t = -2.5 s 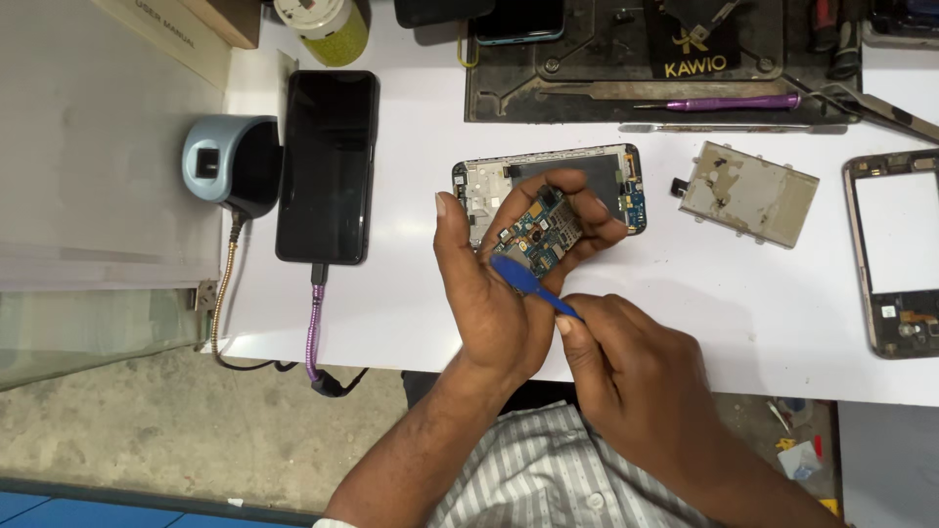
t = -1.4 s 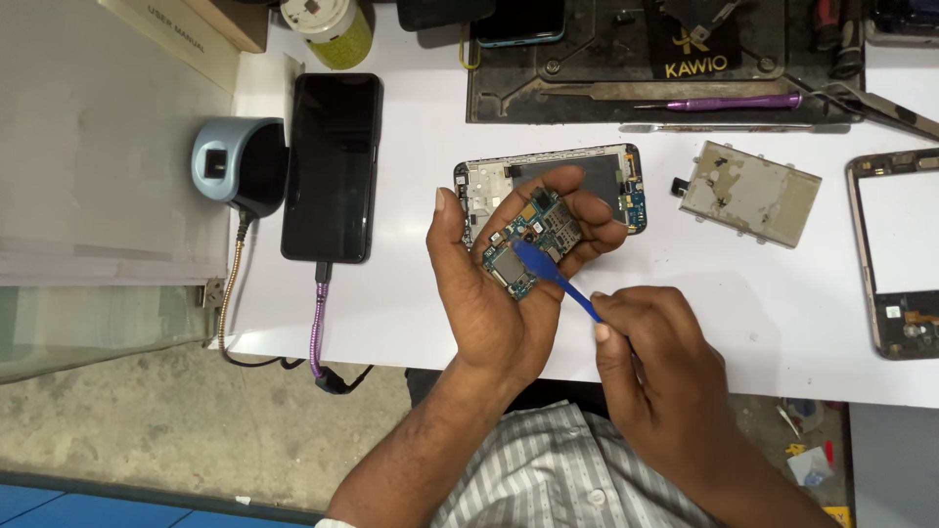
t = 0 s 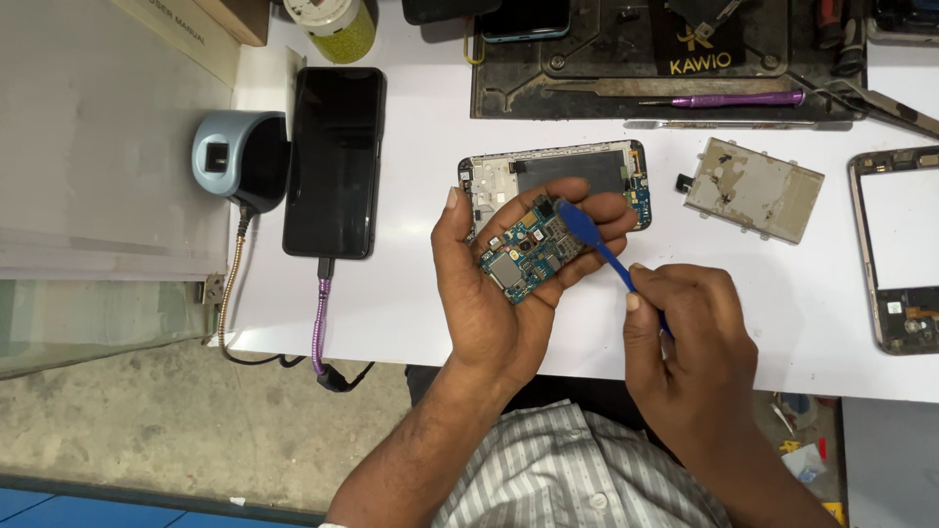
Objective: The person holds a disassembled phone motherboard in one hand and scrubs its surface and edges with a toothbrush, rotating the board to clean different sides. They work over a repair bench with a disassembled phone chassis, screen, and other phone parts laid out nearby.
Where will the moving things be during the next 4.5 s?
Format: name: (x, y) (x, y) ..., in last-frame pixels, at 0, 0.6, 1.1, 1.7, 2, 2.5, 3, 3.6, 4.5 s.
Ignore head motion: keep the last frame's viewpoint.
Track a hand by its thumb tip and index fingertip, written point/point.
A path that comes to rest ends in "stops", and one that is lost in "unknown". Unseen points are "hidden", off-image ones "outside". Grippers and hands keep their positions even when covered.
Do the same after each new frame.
blue phone motherboard: (530, 248) (512, 241) (512, 240) (563, 261) (603, 261) (608, 259) (617, 255) (604, 271) (556, 295)
blue toothbrush: (622, 274) (614, 291) (563, 320) (688, 260) (742, 255) (765, 266) (766, 256) (746, 256) (736, 276)
left hand: (449, 200)/(580, 187) (432, 187)/(561, 178) (430, 191)/(551, 178) (496, 200)/(620, 210) (543, 225)/(621, 222) (606, 269)/(603, 250) (588, 264)/(601, 237) (590, 291)/(601, 245) (482, 310)/(603, 239)
right hand: (635, 295)/(637, 272) (628, 314)/(631, 292) (582, 342)/(578, 323) (631, 297)/(623, 274) (661, 272)/(648, 276) (664, 279)/(660, 282) (673, 271)/(668, 274) (672, 282)/(661, 291) (716, 282)/(703, 269)

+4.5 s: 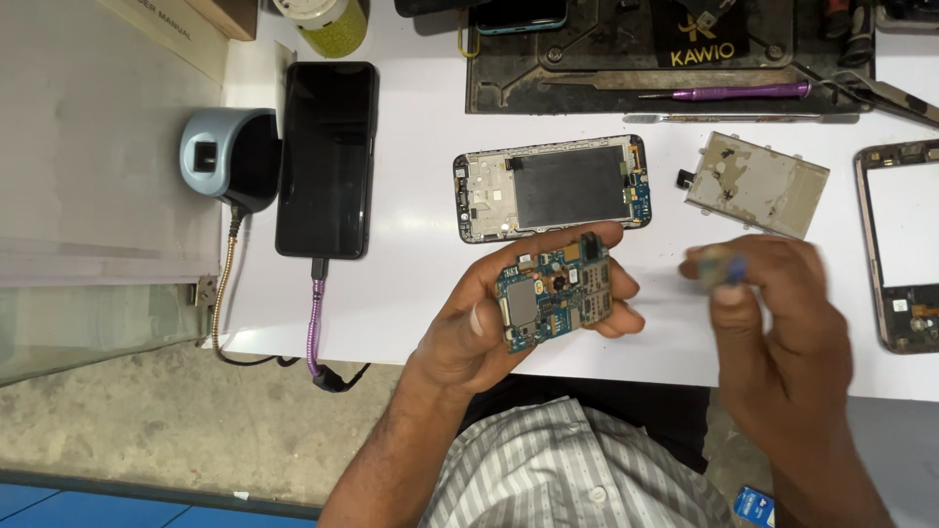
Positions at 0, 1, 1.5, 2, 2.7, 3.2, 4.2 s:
blue phone motherboard: (555, 293) (591, 297) (585, 297) (582, 298) (574, 297) (571, 291) (568, 285)
blue toothbrush: (738, 273) (683, 269) (685, 271) (681, 272) (682, 268) (686, 271) (673, 257)
left hand: (479, 311)/(602, 235) (528, 295)/(620, 278) (517, 289)/(614, 275) (513, 289)/(613, 278) (507, 293)/(608, 267) (505, 300)/(584, 245) (517, 298)/(589, 225)
right hand: (717, 279)/(704, 266) (683, 275)/(691, 248) (690, 275)/(706, 258) (685, 275)/(699, 259) (684, 274)/(698, 257) (682, 275)/(694, 259) (675, 258)/(679, 246)

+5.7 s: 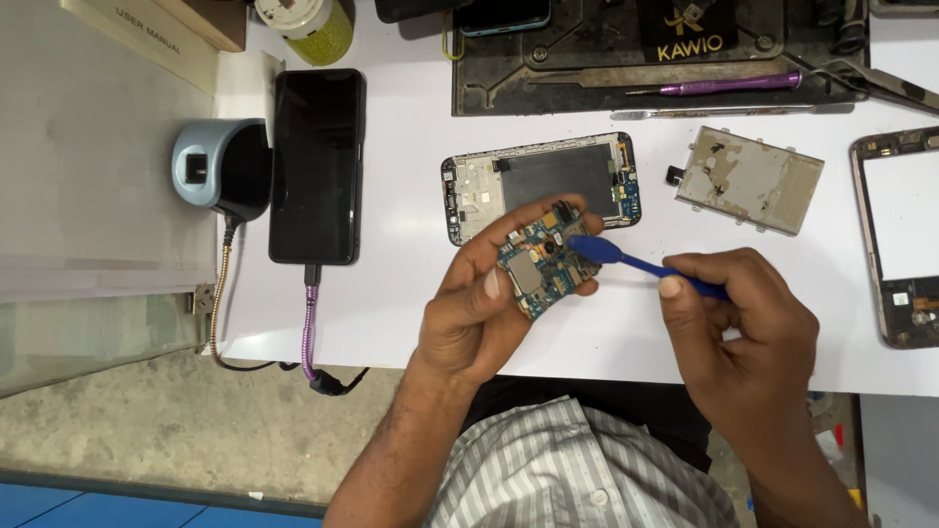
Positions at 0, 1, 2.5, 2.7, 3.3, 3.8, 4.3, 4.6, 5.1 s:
blue phone motherboard: (546, 263) (537, 241) (558, 261) (570, 265) (551, 253) (584, 273) (584, 281) (581, 281) (582, 298)
blue toothbrush: (668, 273) (647, 308) (650, 291) (638, 283) (670, 302) (637, 304) (648, 288) (628, 311) (660, 272)
left hand: (502, 276)/(569, 203) (519, 283)/(530, 175) (553, 325)/(550, 184) (563, 332)/(559, 195) (543, 311)/(543, 180) (568, 320)/(590, 208) (559, 331)/(592, 214) (557, 331)/(587, 211) (549, 344)/(590, 228)
right hand: (670, 276)/(674, 266) (643, 311)/(650, 297) (651, 295)/(657, 281) (642, 288)/(649, 277) (662, 301)/(672, 291) (640, 310)/(653, 293) (648, 294)/(660, 279) (635, 316)/(646, 296) (663, 276)/(672, 262)

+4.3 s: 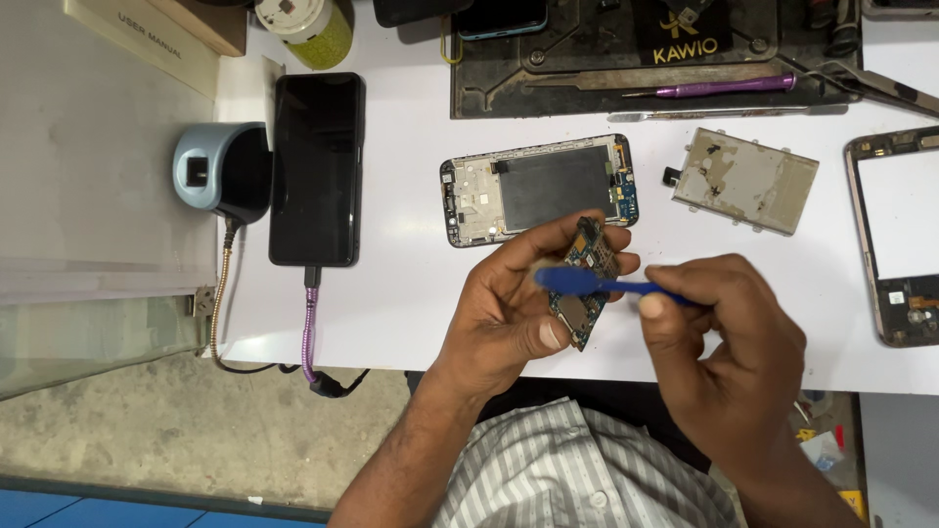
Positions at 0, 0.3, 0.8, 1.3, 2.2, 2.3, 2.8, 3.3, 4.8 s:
blue phone motherboard: (582, 282) (579, 282) (580, 298) (570, 298) (564, 304) (555, 296) (538, 276) (551, 286) (564, 289)
blue toothbrush: (646, 289) (627, 312) (658, 273) (666, 261) (658, 258) (658, 264) (676, 289) (665, 290) (678, 278)
left hand: (558, 331)/(590, 215) (556, 331)/(585, 213) (548, 345)/(588, 229) (533, 343)/(577, 225) (520, 348)/(576, 231) (509, 332)/(569, 222) (507, 323)/(542, 193) (535, 355)/(550, 204) (508, 294)/(587, 217)
right hand: (646, 294)/(658, 280) (633, 317)/(644, 296) (661, 277)/(670, 263) (669, 266)/(679, 256) (665, 267)/(670, 253) (663, 268)/(669, 258) (674, 291)/(684, 283) (663, 290)/(674, 282) (690, 278)/(699, 264)

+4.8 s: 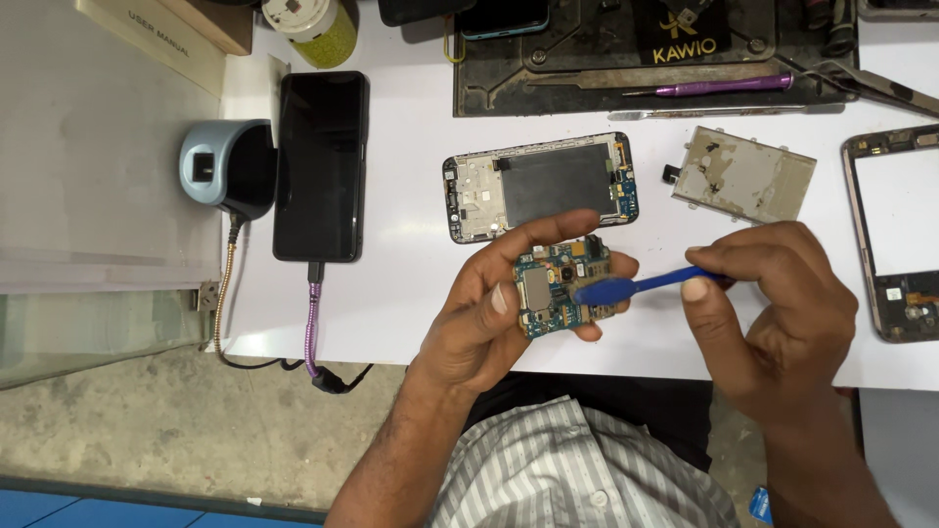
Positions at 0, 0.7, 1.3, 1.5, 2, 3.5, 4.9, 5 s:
blue phone motherboard: (565, 286) (571, 271) (553, 266) (557, 266) (563, 263) (547, 267) (562, 288) (563, 289)
blue toothbrush: (678, 276) (641, 289) (674, 286) (652, 295) (618, 306) (617, 333) (622, 325) (616, 320)
left hand: (509, 289)/(587, 215) (537, 284)/(583, 206) (505, 284)/(557, 191) (515, 286)/(558, 193) (525, 293)/(565, 196) (534, 334)/(517, 178) (537, 343)/(550, 229) (539, 342)/(550, 242)
right hand: (689, 276)/(698, 262) (641, 292)/(652, 275) (672, 284)/(682, 272) (653, 294)/(660, 279) (618, 308)/(626, 286) (611, 340)/(624, 326) (618, 337)/(634, 324) (615, 330)/(632, 320)

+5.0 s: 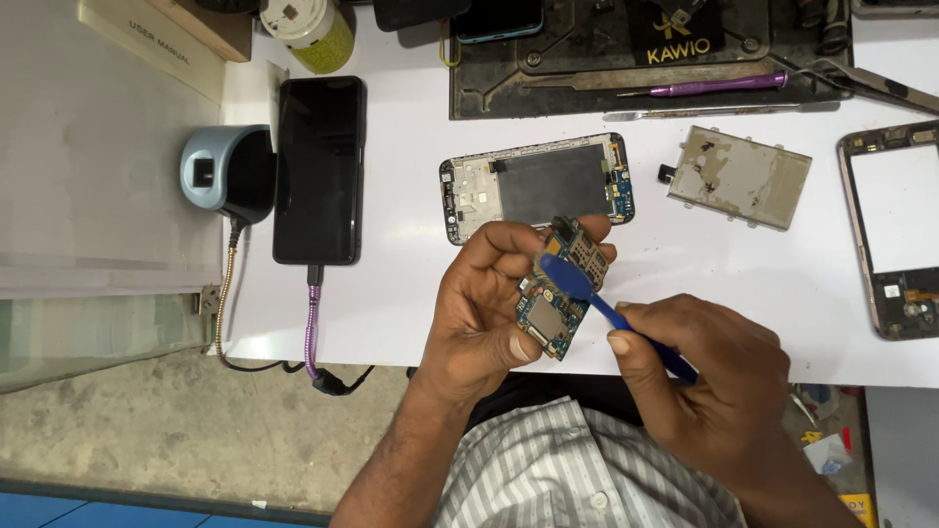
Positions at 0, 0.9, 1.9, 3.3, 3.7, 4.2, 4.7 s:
blue phone motherboard: (562, 289) (553, 289) (554, 289) (583, 256) (578, 260) (582, 242) (576, 230)
blue toothbrush: (616, 320) (626, 307) (631, 300) (715, 249) (704, 262) (679, 252) (651, 247)
left hand: (538, 342)/(548, 243) (525, 337)/(544, 258) (521, 337)/(551, 214) (565, 269)/(577, 250) (570, 269)/(572, 256) (545, 252)/(570, 238) (542, 246)/(567, 222)
right hand: (615, 330)/(631, 319) (624, 320)/(635, 309) (626, 311)/(637, 302) (637, 272)/(630, 278) (627, 278)/(626, 277) (683, 262)/(638, 245) (652, 254)/(654, 234)

